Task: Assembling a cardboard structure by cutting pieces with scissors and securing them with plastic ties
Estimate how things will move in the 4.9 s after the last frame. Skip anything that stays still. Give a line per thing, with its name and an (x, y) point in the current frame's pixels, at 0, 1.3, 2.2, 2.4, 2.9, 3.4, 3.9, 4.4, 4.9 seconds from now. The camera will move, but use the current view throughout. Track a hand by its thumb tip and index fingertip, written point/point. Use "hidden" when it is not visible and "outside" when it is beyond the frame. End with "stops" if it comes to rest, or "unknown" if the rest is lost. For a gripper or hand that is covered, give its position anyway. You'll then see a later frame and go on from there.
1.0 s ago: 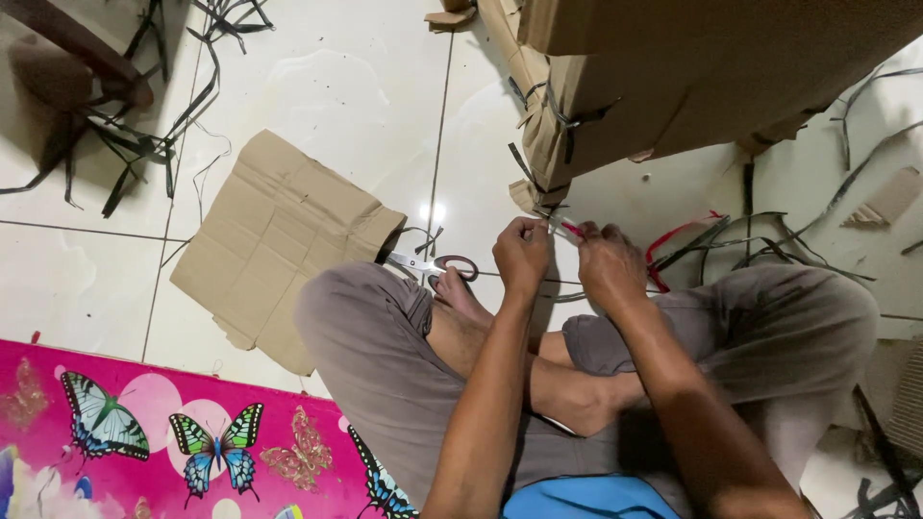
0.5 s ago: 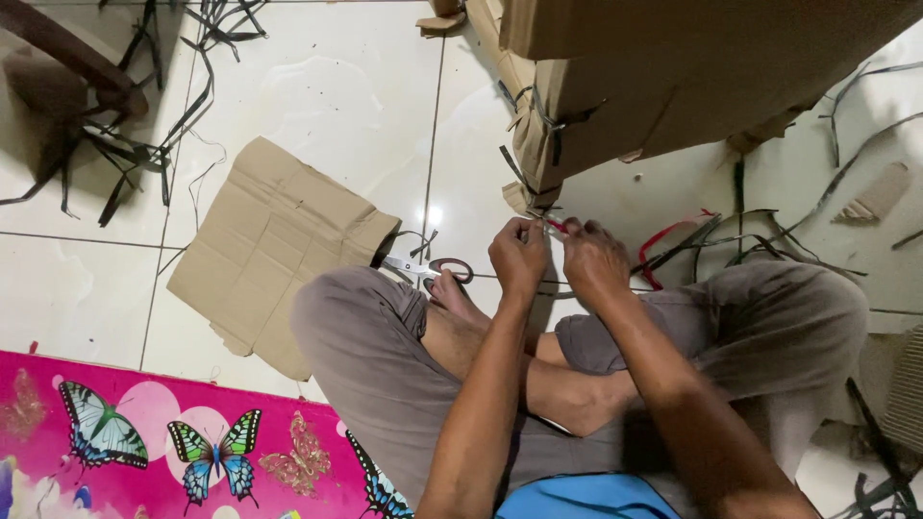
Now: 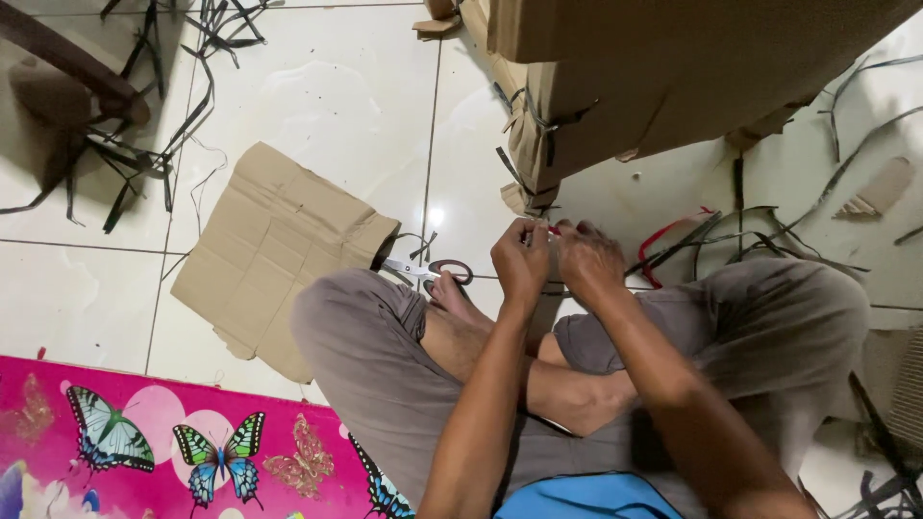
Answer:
pink utility knife: (552, 231) (597, 270) stops
large cardboard-wrapped structure: (663, 84) (663, 84) (659, 47) (667, 48) (657, 54) (656, 65) (632, 33) (621, 55) (621, 55)
long black plastic tie: (684, 242) (731, 164) hidden hidden hidden hidden (708, 192) (698, 157) (677, 178)
left hand: (540, 225)/(542, 230) (567, 223)/(560, 207) (572, 179)/(502, 123) (558, 173)/(498, 99) (547, 171)/(530, 93) (516, 168)/(503, 93) (532, 192)/(484, 171) (637, 141)/(632, 135) (626, 136)/(631, 124)
right hand: (558, 238)/(563, 231) (684, 162)/(656, 154) (688, 64)/(736, 78) (673, 69)/(760, 86) (639, 91)/(766, 113) (676, 67)/(770, 84) (689, 86)/(667, 64) (664, 138)/(646, 130) (819, 195)/(779, 184)

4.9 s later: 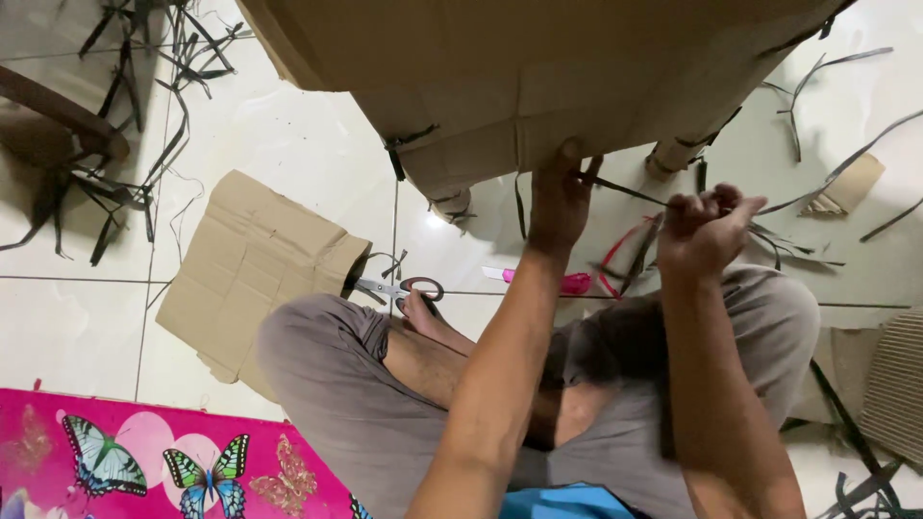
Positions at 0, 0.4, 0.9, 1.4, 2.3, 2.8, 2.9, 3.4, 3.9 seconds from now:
long black plastic tie: (627, 190) (627, 240) (619, 195) (625, 195) (628, 198) (606, 201) (602, 190) (601, 170) (573, 164)
left hand: (571, 153)/(576, 140) (590, 166)/(607, 227) (550, 159)/(544, 144) (571, 138)/(544, 108) (578, 136)/(550, 130) (571, 160)/(563, 143) (572, 158)/(563, 148) (562, 151)/(563, 158) (571, 155)/(570, 179)
right hand: (764, 202)/(724, 193) (775, 187)/(752, 184) (547, 292)/(549, 282) (549, 289)/(558, 282) (564, 275)/(571, 285) (623, 216)/(618, 206) (618, 202)/(618, 195) (610, 184)/(609, 189) (577, 160)/(579, 154)

